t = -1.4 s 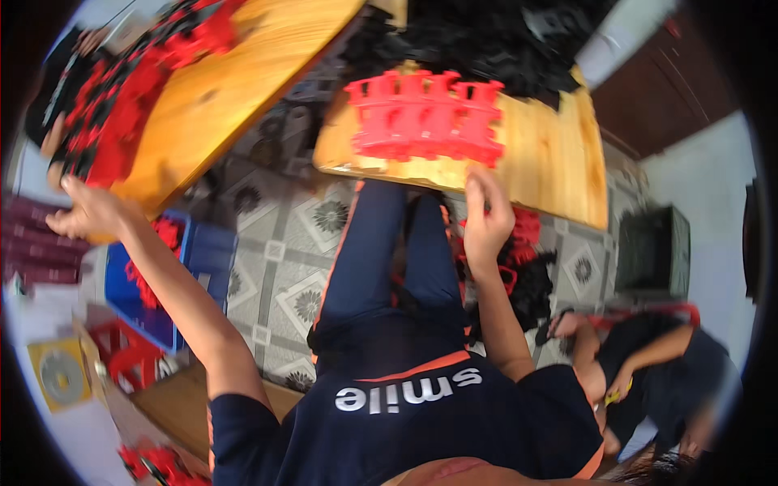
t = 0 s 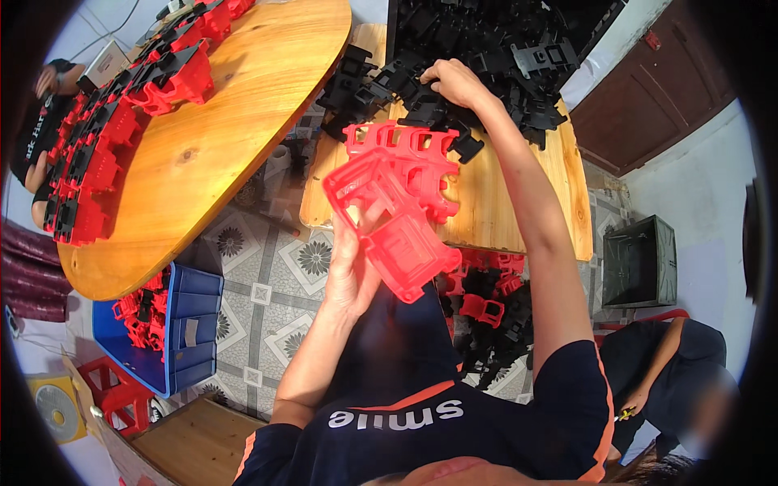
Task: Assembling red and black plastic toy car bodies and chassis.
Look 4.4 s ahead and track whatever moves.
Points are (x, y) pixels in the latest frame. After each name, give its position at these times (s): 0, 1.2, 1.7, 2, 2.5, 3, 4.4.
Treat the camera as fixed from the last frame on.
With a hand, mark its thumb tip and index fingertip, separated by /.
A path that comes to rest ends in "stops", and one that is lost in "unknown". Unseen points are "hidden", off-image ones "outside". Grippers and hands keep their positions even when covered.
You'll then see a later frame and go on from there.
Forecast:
red toy car body: (391, 221) (374, 273) (339, 240) (205, 167) hidden hidden hidden
red toy car body: (438, 168) (438, 168) (438, 168) (438, 168) (438, 168) (469, 188) (405, 251)
black toy car chassis: (411, 75) (397, 265) (310, 264) (189, 198) hidden hidden hidden
left hand: (354, 229)/(359, 189) (382, 263)/(327, 199) (282, 267)/(224, 212) (195, 216)/(151, 186) (144, 108)/(107, 160) (424, 204)/(419, 171) (415, 250)/(371, 180)
right hand: (435, 85)/(423, 77) (395, 236)/(411, 201) (355, 298)/(353, 217) (327, 347)/(313, 191) (442, 202)/(455, 182) (486, 209)/(483, 201) (466, 275)/(458, 256)

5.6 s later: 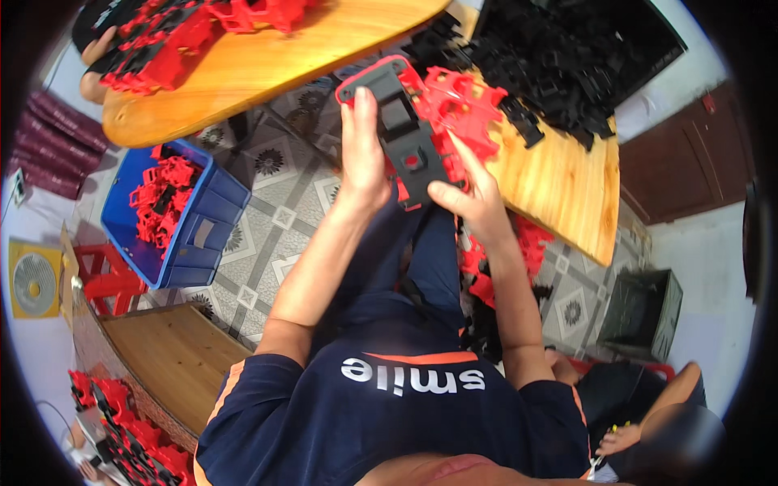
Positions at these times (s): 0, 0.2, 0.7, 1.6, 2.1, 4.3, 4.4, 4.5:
red toy car body: (478, 118) (478, 118) (478, 118) (501, 170) (432, 206) (446, 200) (444, 202) (422, 212)
black toy car chassis: (399, 134) (378, 145) hidden hidden hidden hidden hidden hidden
black toy car chassis: (523, 122) (523, 122) (523, 122) (523, 122) (523, 122) (473, 199) (471, 202) (444, 215)
left hand: (353, 90)/(385, 84) (334, 104)/(336, 77) (203, 22)/(184, 36) (503, 181)/(451, 122) (411, 203)/(401, 177) (462, 208)/(422, 150) (461, 209)/(423, 151) (445, 207)/(411, 159)
right hand: (428, 187)/(442, 132) (408, 198)/(414, 135) (402, 204)/(399, 176) (504, 225)/(504, 214) (541, 158)/(538, 163) (481, 206)/(500, 200) (484, 196)/(503, 188) (456, 178)/(465, 161)

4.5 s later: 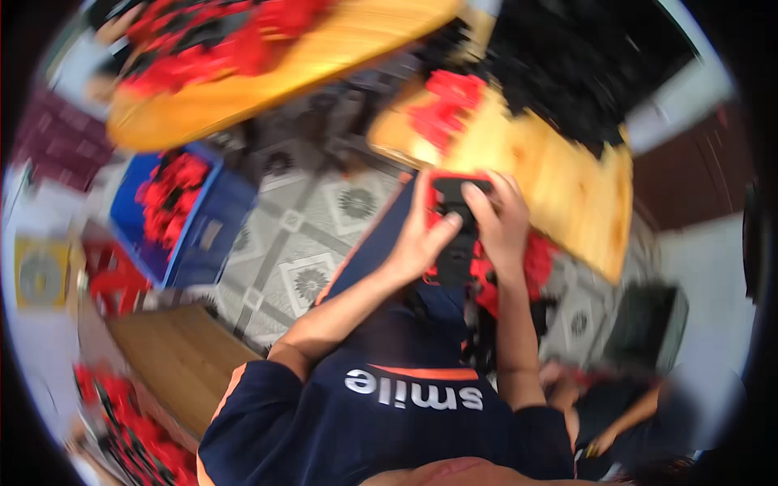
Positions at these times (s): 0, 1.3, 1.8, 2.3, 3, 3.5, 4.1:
red toy car body: (445, 109) (445, 109) (429, 123) (435, 166) (458, 186) (447, 190) (441, 196)
black toy car chassis: hidden hidden (532, 100) (531, 103) (499, 184) (481, 188) (471, 198)
left hand: (460, 221)/(428, 168) (69, 295)/(73, 296) (436, 136)/(402, 101) (412, 150)/(427, 146) (461, 173)/(463, 146) (462, 187)/(453, 147) (452, 142)/(453, 137)
right hand: (472, 191)/(483, 174) (438, 222)/(445, 204) (443, 178)/(439, 163) (529, 111)/(528, 107) (488, 222)/(499, 198) (473, 229)/(481, 203) (493, 154)/(489, 134)

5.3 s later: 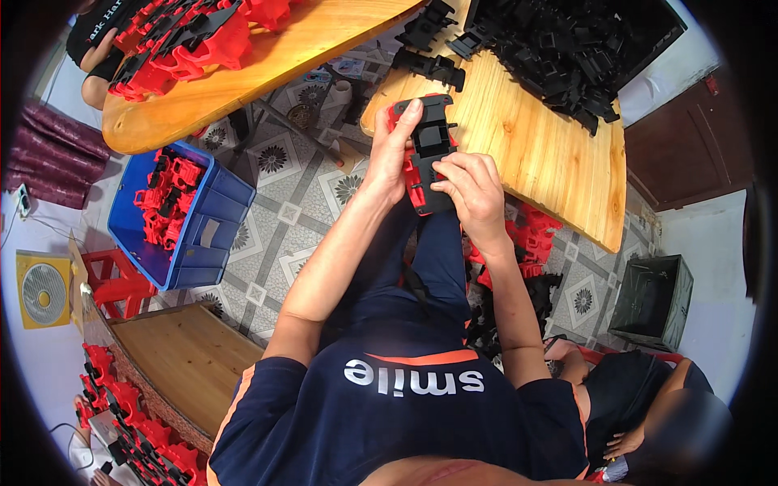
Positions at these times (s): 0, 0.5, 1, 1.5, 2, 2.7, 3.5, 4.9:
red toy car body: (411, 158) (413, 167) (422, 134) (220, 104) (120, 85) hidden hidden hidden
black toy car chassis: (432, 151) (437, 164) (450, 137) (185, 123) (106, 78) hidden hidden hidden
left hand: (414, 100)/(412, 106) (415, 113)/(417, 113) (460, 187)/(423, 103) (262, 128)/(183, 131) (118, 64)/(123, 70) (127, 73)/(140, 48) (401, 246)/(410, 220) (528, 283)/(546, 273)
right hand: (437, 186)/(441, 163) (444, 179)/(454, 148) (488, 102)/(473, 88) (436, 163)/(416, 83) (473, 215)/(470, 189) (458, 266)/(463, 250) (520, 204)/(536, 210) (563, 316)/(585, 298)

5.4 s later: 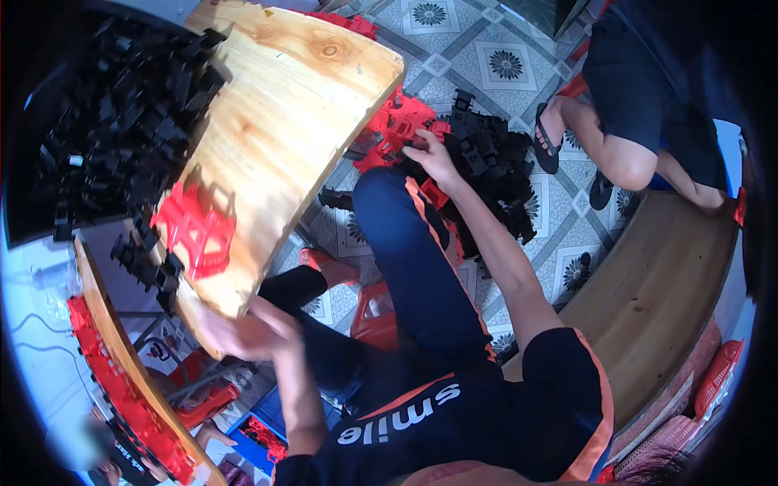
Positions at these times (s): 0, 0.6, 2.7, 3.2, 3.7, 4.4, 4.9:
red toy car body: (194, 228) (194, 228) (194, 228) (194, 228) (194, 228) (200, 262) (262, 404)
bunch of red toy car bodies: hidden (375, 100) (577, 32) (228, 85) (196, 137) (162, 189) (162, 189)
left hand: (246, 295)/(217, 305) (363, 123)/(328, 100) (570, 88)/(576, 79) (245, 111)/(166, 81) (182, 150)/(129, 135) (234, 286)/(211, 280) (248, 425)/(211, 371)
right hand: (402, 147)/(414, 130) (383, 95)/(407, 79) (557, 61)/(541, 57) (274, 37)/(260, 49) (312, 84)/(309, 64) (246, 291)/(197, 269) (260, 385)/(227, 386)

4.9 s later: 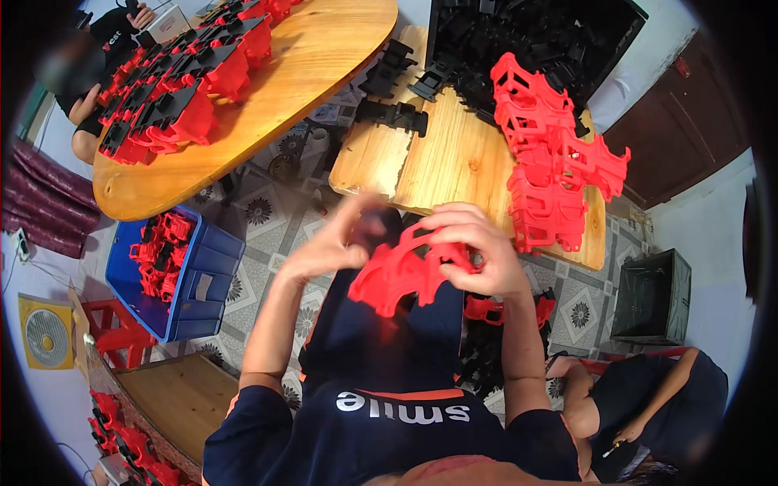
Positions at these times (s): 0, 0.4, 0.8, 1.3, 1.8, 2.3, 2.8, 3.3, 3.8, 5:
black toy car chassis: (391, 117) (391, 116) (432, 150) (428, 176) (375, 222) (365, 237) (329, 238) (188, 276) hidden hidden
red toy car body: (407, 270) (377, 306) (355, 274) (348, 236) (346, 239) (335, 248) (304, 255) (179, 322) hidden hidden
left hand: (376, 261)/(374, 192) (340, 302)/(386, 271) (327, 259)/(355, 246) (322, 230)/(331, 211) (335, 231)/(331, 202) (344, 235)/(316, 200) (270, 226)/(280, 200) (172, 291)/(132, 310) unknown
right hand: (442, 266)/(435, 233) (406, 117)/(410, 97) (462, 160)/(458, 160) (436, 162)/(433, 153) (379, 244)/(398, 238) (363, 222)/(378, 206) (327, 238)/(332, 181) (245, 304)/(226, 233) (288, 247)/(281, 240) (478, 240)/(498, 232)

